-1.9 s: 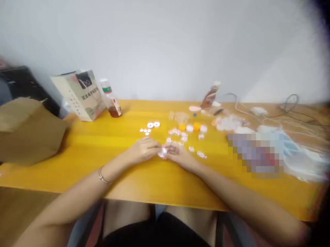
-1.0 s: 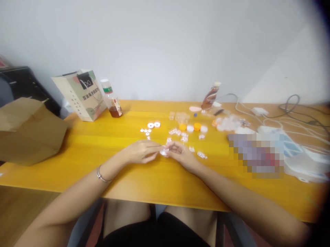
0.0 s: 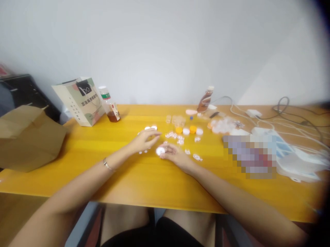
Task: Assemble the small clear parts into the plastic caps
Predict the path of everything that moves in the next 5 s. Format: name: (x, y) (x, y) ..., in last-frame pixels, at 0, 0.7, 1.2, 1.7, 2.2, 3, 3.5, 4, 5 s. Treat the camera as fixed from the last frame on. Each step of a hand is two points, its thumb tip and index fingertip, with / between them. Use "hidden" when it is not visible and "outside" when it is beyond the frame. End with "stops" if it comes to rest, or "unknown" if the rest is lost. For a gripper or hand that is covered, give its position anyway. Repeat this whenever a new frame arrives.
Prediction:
orange plastic cap: (179, 130) (180, 131) (161, 133) (157, 143) (161, 150) (160, 154) (160, 155) (161, 154) (161, 158)
left hand: (158, 138)/(162, 135) (178, 132)/(179, 133) (158, 133)/(159, 132) (153, 145)/(158, 138) (157, 151)/(165, 147) (153, 153)/(166, 151) (153, 154)/(167, 150) (157, 154)/(167, 148) (160, 163)/(164, 159)
right hand: (161, 155)/(161, 148) (160, 158)/(160, 149) (161, 156)/(160, 147) (161, 153)/(162, 144) (161, 154)/(159, 148) (162, 157)/(163, 148) (163, 157)/(163, 150) (163, 152)/(162, 149) (188, 133)/(189, 134)

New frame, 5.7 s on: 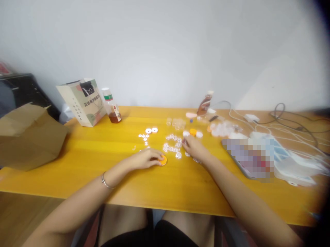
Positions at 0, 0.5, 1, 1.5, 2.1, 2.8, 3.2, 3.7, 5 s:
small translucent plastic gear: (184, 142) (179, 143) (176, 143) (175, 142) (170, 146) (167, 147) stops
left hand: (162, 164)/(163, 165) (163, 157)/(166, 152) (160, 153)/(166, 151) (159, 151)/(163, 149) (158, 149)/(162, 149) (163, 152)/(168, 148) stops
right hand: (183, 143)/(183, 144) (180, 147)/(179, 148) (178, 146)/(176, 147) (176, 144)/(175, 142) (168, 147)/(168, 148) (167, 149)/(165, 149) (167, 150)/(164, 153) stops

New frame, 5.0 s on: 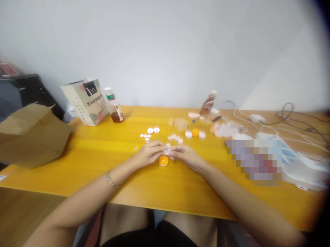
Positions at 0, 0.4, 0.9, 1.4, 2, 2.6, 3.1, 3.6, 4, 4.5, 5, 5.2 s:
small translucent plastic gear: (169, 150) (169, 149) (168, 147) (168, 146) (174, 139) (174, 140) (173, 141) (170, 144) stops
left hand: (164, 153)/(170, 149) (165, 151)/(171, 146) (167, 149)/(170, 144) (166, 146)/(170, 141) (161, 152)/(173, 150) (163, 147)/(168, 145) (164, 145)/(165, 141) (165, 145)/(166, 137) (164, 146)/(169, 143) (164, 146)/(170, 143) (166, 147)/(170, 144) (167, 147)/(169, 143)
right hand: (170, 153)/(168, 153) (171, 150)/(169, 151) (169, 150)/(169, 151) (171, 148)/(172, 149) (176, 141)/(179, 139) (175, 142)/(176, 137) (173, 144)/(174, 141) (170, 148)/(169, 145) (168, 150)/(167, 148) (168, 151)/(167, 149) (169, 148)/(169, 148) (169, 147)/(169, 148)

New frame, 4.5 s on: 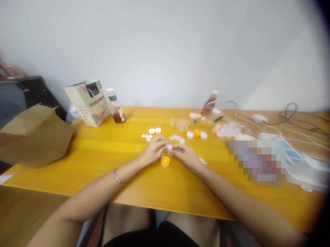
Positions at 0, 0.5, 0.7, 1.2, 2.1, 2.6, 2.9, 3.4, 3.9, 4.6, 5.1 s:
small translucent plastic gear: (170, 147) (169, 147) (169, 146) (168, 145) (169, 145) (169, 145) (169, 146) (169, 144) (168, 145) (164, 148) (166, 154)
small clear plastic part: (169, 147) (168, 147) (168, 146) (167, 145) (168, 145) (168, 145) (168, 145) (168, 144) (168, 144) (163, 147) (165, 153)
left hand: (166, 146)/(172, 144) (167, 147)/(172, 144) (169, 147)/(171, 143) (168, 146)/(168, 144) (169, 146)/(168, 143) (168, 145)/(168, 143) (168, 145)/(169, 142) (167, 144)/(168, 141) (168, 145)/(169, 142) (165, 147)/(165, 145) (167, 154)/(169, 154)
right hand: (170, 151)/(169, 150) (171, 148)/(171, 149) (171, 147)/(171, 149) (170, 147)/(171, 148) (172, 146)/(172, 149) (171, 147)/(171, 148) (170, 150)/(170, 147) (172, 148)/(172, 146) (172, 147)/(171, 147) (165, 166)/(168, 154) (166, 162)/(169, 158)

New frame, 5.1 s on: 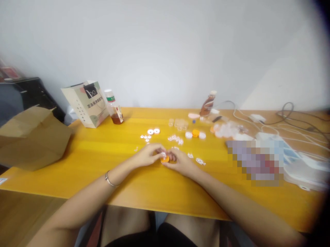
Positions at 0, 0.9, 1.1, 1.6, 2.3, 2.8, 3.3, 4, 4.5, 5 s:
orange plastic cap: (165, 159) (165, 159) (167, 153) (168, 150) (168, 149) (170, 148) (169, 150) (168, 152) (167, 153) (166, 155)
small translucent plastic gear: (164, 155) (165, 155) (166, 149) (168, 146) (167, 144) (167, 145) (167, 146) (166, 146) (166, 148) (165, 150)
small clear plastic part: (163, 154) (164, 154) (166, 149) (167, 145) (166, 143) (166, 144) hidden hidden hidden hidden
clear plastic cap: (172, 123) (172, 123) (172, 123) (172, 124) (166, 130) (164, 140) (165, 145) (166, 146) (166, 146) (164, 148)
left hand: (165, 155)/(167, 155) (166, 155)/(167, 155) (166, 150)/(168, 146) (173, 124)/(175, 120) (165, 127)/(165, 124) (160, 139)/(160, 133) (165, 146)/(165, 139) (165, 146)/(168, 141) (165, 146)/(167, 142) (166, 148)/(166, 142)
right hand: (165, 163)/(168, 159) (165, 162)/(166, 158) (166, 158)/(167, 153) (167, 154)/(168, 148) (168, 152)/(167, 146) (169, 151)/(167, 146) (167, 152)/(166, 146) (168, 153)/(165, 152) (169, 152)/(165, 153) (169, 155)/(165, 156)

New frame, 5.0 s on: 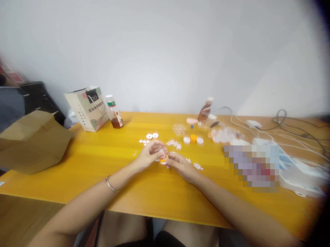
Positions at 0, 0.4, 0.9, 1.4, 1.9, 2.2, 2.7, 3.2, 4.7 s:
white round plastic base: (163, 163) (165, 161) (167, 160) (169, 159) (171, 158) (172, 160) hidden hidden hidden
orange plastic cap: (163, 160) (165, 157) (168, 153) (168, 152) (170, 156) (171, 156) (170, 152) (168, 152) (211, 137)
small translucent plastic gear: (162, 154) (164, 151) (165, 149) (165, 149) (167, 150) (168, 151) (166, 149) (165, 149) hidden
clear plastic cap: (162, 153) (164, 150) (164, 147) (165, 148) (166, 150) (167, 149) (166, 147) (164, 148) (210, 134)
left hand: (164, 153)/(164, 146) (165, 155)/(165, 146) (167, 156)/(167, 148) (168, 156)/(169, 147) (169, 157)/(170, 152) (169, 157)/(170, 153) (168, 155)/(168, 149) (166, 152)/(165, 145) (166, 156)/(170, 154)
right hand: (167, 160)/(163, 160) (168, 157)/(163, 157) (169, 155)/(164, 150) (172, 154)/(172, 150) (173, 153)/(169, 153) (173, 153)/(169, 154) (172, 155)/(174, 150) (169, 154)/(169, 147) (207, 136)/(210, 134)

